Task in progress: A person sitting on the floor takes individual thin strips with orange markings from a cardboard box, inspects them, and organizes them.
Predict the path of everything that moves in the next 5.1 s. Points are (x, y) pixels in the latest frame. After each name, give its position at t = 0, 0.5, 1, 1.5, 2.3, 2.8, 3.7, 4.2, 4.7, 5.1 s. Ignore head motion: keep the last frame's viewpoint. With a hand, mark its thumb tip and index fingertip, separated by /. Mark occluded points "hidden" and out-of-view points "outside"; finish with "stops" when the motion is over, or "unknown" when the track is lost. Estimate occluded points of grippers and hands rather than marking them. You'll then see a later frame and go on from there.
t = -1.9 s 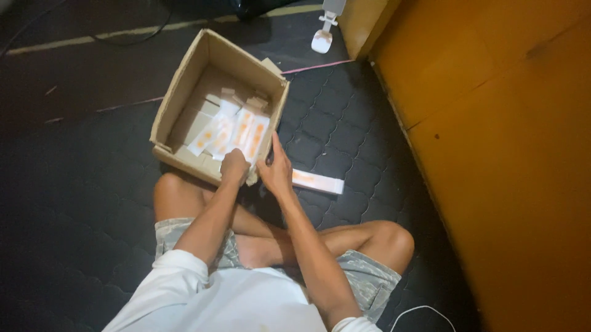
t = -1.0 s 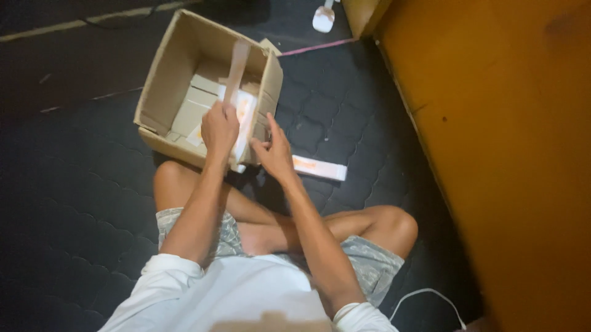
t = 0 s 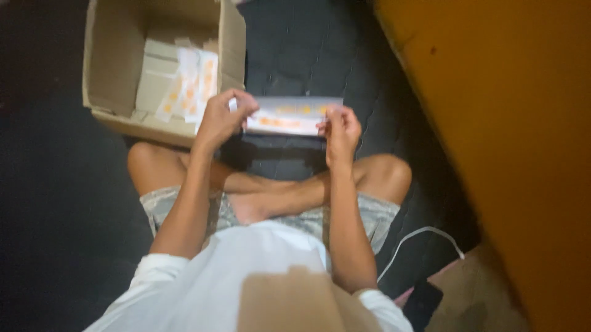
translucent strip with orange markings: (288, 106) (288, 106) (290, 132) (289, 131) (285, 128) (286, 121) (289, 124) (295, 126) (298, 127) (294, 123)
left hand: (253, 109)/(251, 103) (255, 103)/(253, 100) (281, 124)/(283, 119) (301, 121)/(299, 124) (264, 126)/(266, 128) (254, 109)/(255, 115) (256, 115)/(256, 120) (264, 118)/(265, 121) (263, 121)/(265, 124) (261, 116)/(261, 119)
right hand: (330, 109)/(332, 109) (337, 112)/(336, 110) (320, 128)/(316, 122) (310, 124)/(310, 122) (338, 124)/(334, 121) (337, 121)/(333, 119) (298, 118)/(294, 115) (308, 126)/(305, 126) (309, 125)/(307, 125) (317, 118)/(311, 126)

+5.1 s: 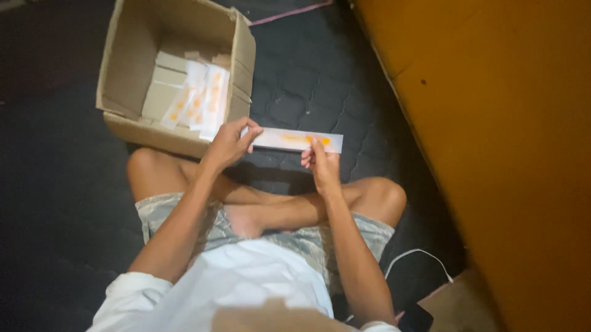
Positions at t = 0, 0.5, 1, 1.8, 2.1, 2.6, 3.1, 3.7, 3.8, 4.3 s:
translucent strip with orange markings: (292, 139) (287, 127) (284, 134) (290, 134) (283, 136) (282, 131) (278, 133) (293, 139) (294, 140) (299, 129)
left hand: (259, 131)/(259, 133) (252, 117)/(252, 113) (287, 139)/(285, 136) (265, 123)/(266, 118) (274, 131)/(278, 138) (255, 125)/(269, 122) (250, 126)/(263, 125) (305, 126)/(304, 130) (298, 136)/(299, 139) (266, 125)/(269, 128)
right hand: (315, 136)/(308, 144) (319, 125)/(312, 122) (317, 135)/(310, 131) (315, 135)/(314, 129) (307, 137)/(305, 132) (322, 136)/(316, 137) (317, 132)/(314, 134) (309, 131)/(306, 126) (326, 125)/(323, 120) (310, 131)/(306, 133)

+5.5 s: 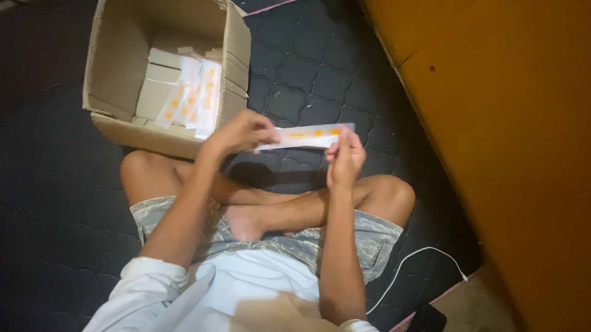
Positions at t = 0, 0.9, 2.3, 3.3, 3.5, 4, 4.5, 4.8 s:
translucent strip with orange markings: (300, 136) (301, 124) (287, 162) (316, 149) (296, 139) (308, 120) (304, 135) (302, 138)
left hand: (275, 139)/(275, 139) (270, 124)/(271, 112) (293, 146)/(293, 149) (274, 136)/(277, 137) (255, 125)/(258, 127) (259, 108)/(263, 109) (264, 126)/(268, 121) (272, 146)/(274, 126)
right hand: (345, 131)/(340, 129) (283, 142)/(288, 116) (297, 131)/(294, 126) (283, 138)/(286, 124) (308, 132)/(305, 127) (352, 118)/(340, 113) (346, 133)/(342, 132) (338, 140)/(337, 139)

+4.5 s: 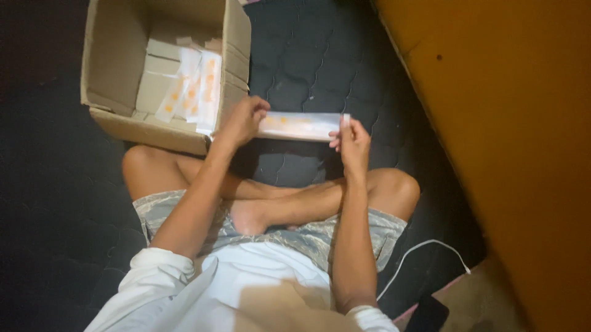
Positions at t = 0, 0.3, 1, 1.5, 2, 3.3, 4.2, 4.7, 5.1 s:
open cardboard box: (166, 65) (166, 65) (166, 65) (169, 51) stops
translucent strip with orange markings: (303, 124) (302, 128) (289, 129) stops
translucent strip with orange markings: hidden hidden hidden hidden (205, 81) (288, 93) (278, 126) (287, 125) (286, 117)
left hand: (262, 113)/(267, 109) (270, 135)/(273, 115) (252, 96)/(253, 90) (226, 118)/(207, 104) (210, 107)/(206, 109) (289, 114)/(288, 95) (293, 113)/(292, 116) (262, 122)/(264, 123) (253, 106)/(255, 109)
right hand: (345, 121)/(341, 121) (337, 129)/(337, 128) (331, 130)/(343, 123) (229, 104)/(243, 81) (226, 107)/(241, 82) (347, 95)/(327, 77) (305, 115)/(300, 112) (340, 121)/(338, 118) (338, 119)/(335, 116)

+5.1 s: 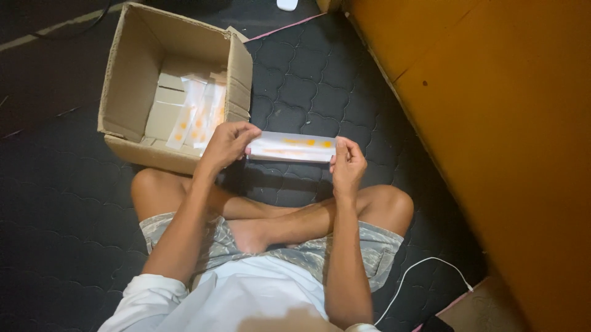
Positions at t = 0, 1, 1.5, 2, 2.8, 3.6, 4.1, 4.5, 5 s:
translucent strip with orange markings: (290, 142) (292, 140) (277, 141) (292, 142) (269, 144) (281, 139) (282, 140) (283, 153) (275, 145)
left hand: (258, 133)/(260, 135) (259, 132)/(260, 127) (298, 147)/(293, 167) (259, 132)/(267, 151) (238, 129)/(252, 129) (272, 137)/(276, 124) (246, 122)/(255, 138) (267, 140)/(269, 156) (251, 132)/(253, 145)
right hand: (341, 142)/(338, 140) (322, 138)/(321, 136) (308, 140)/(306, 143) (325, 140)/(319, 140) (309, 151)/(305, 151) (325, 150)/(323, 149) (328, 153)/(324, 156) (306, 147)/(305, 135) (302, 156)/(298, 157)

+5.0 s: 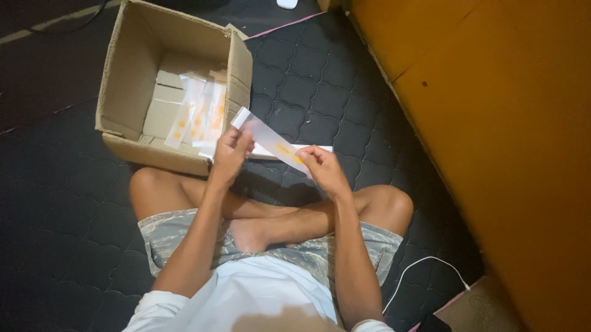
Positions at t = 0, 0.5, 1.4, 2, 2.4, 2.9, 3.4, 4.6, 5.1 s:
translucent strip with orange markings: (274, 143) (275, 139) (285, 152) (291, 147) (293, 142) (281, 144) (278, 137) (297, 135) (281, 157)
left hand: (250, 130)/(252, 143) (291, 148)/(282, 141) (290, 151)/(291, 151) (252, 135)/(255, 134) (251, 132)/(255, 131) (240, 132)/(243, 131) (280, 133)/(285, 131) (248, 125)/(257, 127) (290, 146)/(292, 145)
right hand: (301, 154)/(297, 155) (296, 151)/(289, 152) (297, 145)/(297, 142) (330, 146)/(325, 147) (322, 147)/(312, 153) (321, 140)/(315, 138) (323, 139)/(318, 140) (338, 135)/(333, 135) (301, 142)/(294, 136)

